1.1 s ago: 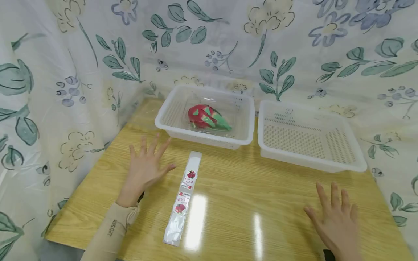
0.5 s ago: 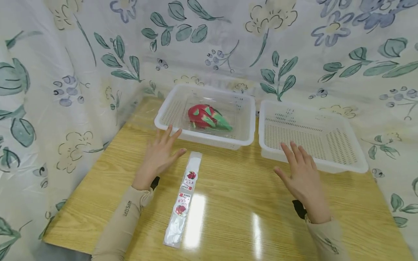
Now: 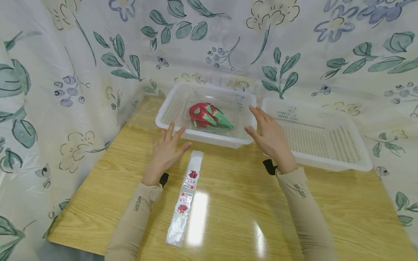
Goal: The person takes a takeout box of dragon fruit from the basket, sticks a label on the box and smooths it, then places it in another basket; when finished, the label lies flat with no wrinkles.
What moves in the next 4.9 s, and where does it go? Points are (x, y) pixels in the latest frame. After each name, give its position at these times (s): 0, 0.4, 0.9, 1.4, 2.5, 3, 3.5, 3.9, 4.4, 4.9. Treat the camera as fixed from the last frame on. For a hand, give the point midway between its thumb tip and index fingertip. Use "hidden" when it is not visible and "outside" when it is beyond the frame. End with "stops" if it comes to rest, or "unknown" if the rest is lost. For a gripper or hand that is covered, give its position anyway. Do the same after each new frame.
clear plastic takeout box with dragon fruit: (210, 114) (210, 114) (210, 114) (210, 114) (209, 115) (215, 102) (233, 110) (248, 138) (252, 178) (247, 192)
left hand: (183, 134) (185, 133) (186, 134) (186, 133) (185, 132) (180, 113) (195, 107) (211, 127) (217, 168) (219, 184)
right hand: (243, 116) (228, 98) (230, 98) (227, 110) (227, 106) (237, 98) (263, 107) (281, 135) (282, 179) (268, 195)

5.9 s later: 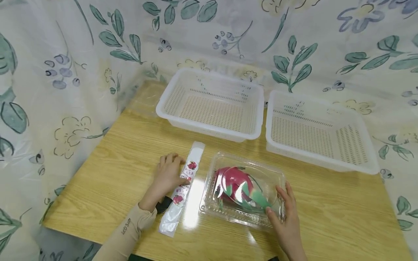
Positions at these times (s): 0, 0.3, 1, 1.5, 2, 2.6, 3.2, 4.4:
long white label backing strip: (182, 188) (183, 189) (190, 184) (212, 202) (206, 196) (186, 184) (187, 188) (188, 184)
dragon fruit label sticker: (189, 170) (190, 171) (189, 165) (214, 181) (223, 185) (246, 177) (251, 180) (251, 182)
left hand: (183, 173) (182, 174) (187, 160) (213, 175) (206, 169) (184, 160) (193, 158) (246, 197)
right hand: (267, 197) (267, 197) (263, 188) (219, 181) (224, 184) (246, 173) (252, 175) (250, 174)

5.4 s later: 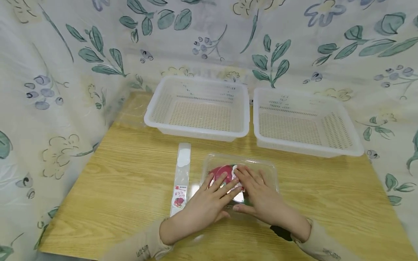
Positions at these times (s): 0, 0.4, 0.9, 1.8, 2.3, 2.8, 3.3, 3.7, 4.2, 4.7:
clear plastic takeout box with dragon fruit: (239, 186) (239, 186) (241, 186) (256, 180) (295, 153) (310, 124) (301, 117) (295, 118) (293, 123) (292, 127)
dragon fruit label sticker: (237, 177) (237, 177) (239, 178) (253, 172) (293, 141) (309, 112) (298, 103) (293, 105) (289, 113) (293, 118)
left hand: (232, 203) (234, 195) (218, 189) (230, 185) (268, 151) (274, 124) (266, 126) (264, 131) stops
right hand: (229, 188) (240, 187) (264, 183) (289, 181) (330, 154) (344, 123) (331, 106) (322, 109) (317, 115) (310, 127)

